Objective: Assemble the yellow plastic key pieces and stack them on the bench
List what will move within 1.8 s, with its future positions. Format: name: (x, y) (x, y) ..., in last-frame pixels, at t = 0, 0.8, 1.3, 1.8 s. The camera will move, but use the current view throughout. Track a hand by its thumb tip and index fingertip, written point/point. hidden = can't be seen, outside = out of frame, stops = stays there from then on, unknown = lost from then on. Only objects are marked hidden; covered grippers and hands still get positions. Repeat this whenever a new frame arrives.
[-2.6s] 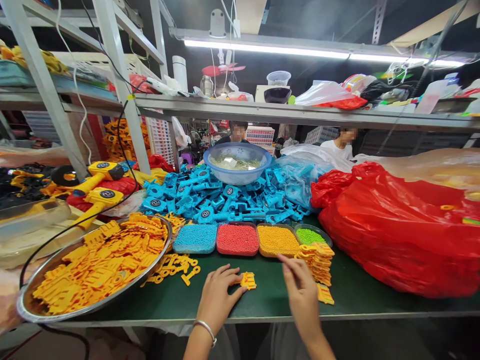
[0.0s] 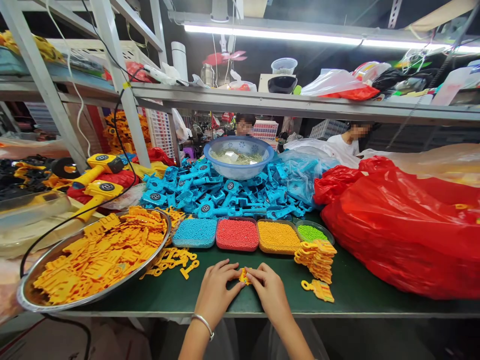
left hand: (243, 282)/(245, 276) (242, 284)/(242, 269) (146, 252)/(148, 249) (142, 255)/(143, 256)
right hand: (248, 270)/(242, 272) (258, 293)/(256, 269) (257, 295)/(250, 270) (261, 297)/(250, 269)

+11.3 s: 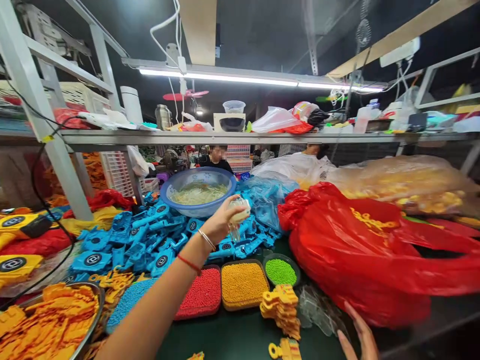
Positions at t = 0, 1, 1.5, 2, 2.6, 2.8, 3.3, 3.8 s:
handful of clear plastic covers: (239, 214) (335, 311) (331, 298) (330, 302) (329, 300) (330, 300) (321, 298) (325, 296)
left hand: (244, 205)/(240, 194) (371, 322)/(359, 305) (348, 307)/(317, 283) (341, 307)/(315, 285) (325, 299)/(324, 280) (324, 300)/(323, 282) (330, 314)/(319, 292) (328, 303)/(316, 284)
right hand: (337, 325)/(342, 303) (347, 312)/(340, 304) (343, 290)/(334, 288) (346, 298)/(333, 293) (337, 291)/(327, 286) (341, 292)/(330, 287) (330, 294)/(327, 290) (339, 294)/(326, 283)

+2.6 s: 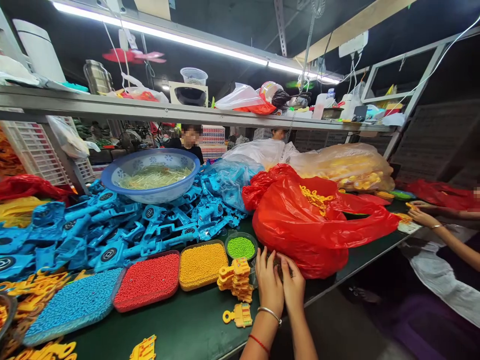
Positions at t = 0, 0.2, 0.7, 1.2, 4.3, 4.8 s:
yellow plastic key piece: (144, 349) (144, 349) (144, 349) (144, 349) (144, 349) outside
handful of clear plastic covers: (277, 268) (277, 267) (271, 267) (274, 265) (266, 295) (266, 295)
left hand: (273, 267)/(274, 252) (272, 268)/(274, 253) (276, 279)/(270, 262) (274, 270)/(267, 256) unknown

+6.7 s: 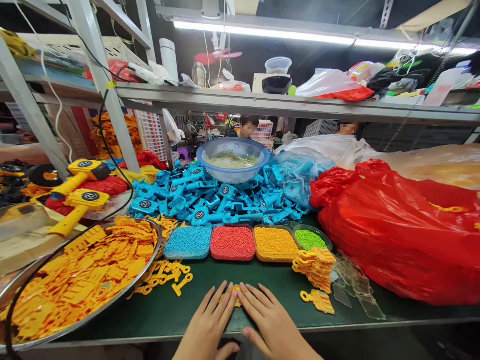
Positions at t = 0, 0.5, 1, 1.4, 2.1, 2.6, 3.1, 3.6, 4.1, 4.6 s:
yellow plastic key piece: (237, 296) (247, 344) (256, 346) (256, 335) (255, 332) (255, 298) (245, 305) (286, 302) (266, 316) (256, 312)
left hand: (235, 339)/(243, 294) (238, 350)/(251, 346) (248, 359)/(254, 353) (257, 346)/(258, 341) (250, 335)/(257, 333) (241, 296)/(240, 286) (251, 305)/(243, 318) (247, 300)/(253, 308) (255, 307)/(256, 311) (252, 309)/(251, 320)
right hand: (245, 334)/(235, 294) (255, 350)/(240, 343) outside/(263, 355) (265, 359)/(261, 345) (260, 350)/(261, 340) (273, 308)/(265, 308) (257, 307)/(254, 318) (296, 311)/(290, 316) (281, 316)/(272, 330) (259, 328)/(264, 302)

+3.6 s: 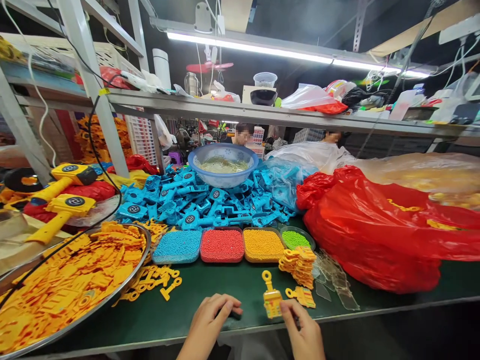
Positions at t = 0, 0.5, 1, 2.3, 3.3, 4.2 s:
yellow plastic key piece: (272, 301) (253, 316) (244, 312) (302, 293) (305, 300) (305, 300)
left hand: (234, 300)/(240, 308) (242, 306)/(243, 311) (239, 308)/(238, 319) (237, 304)/(243, 308) (113, 282)/(114, 271) (218, 294)/(219, 276)
right hand: (279, 307)/(275, 313) (266, 313)/(258, 328) (245, 325)/(251, 301) (309, 304)/(304, 283) (221, 297)/(217, 300) (223, 297)/(219, 288)

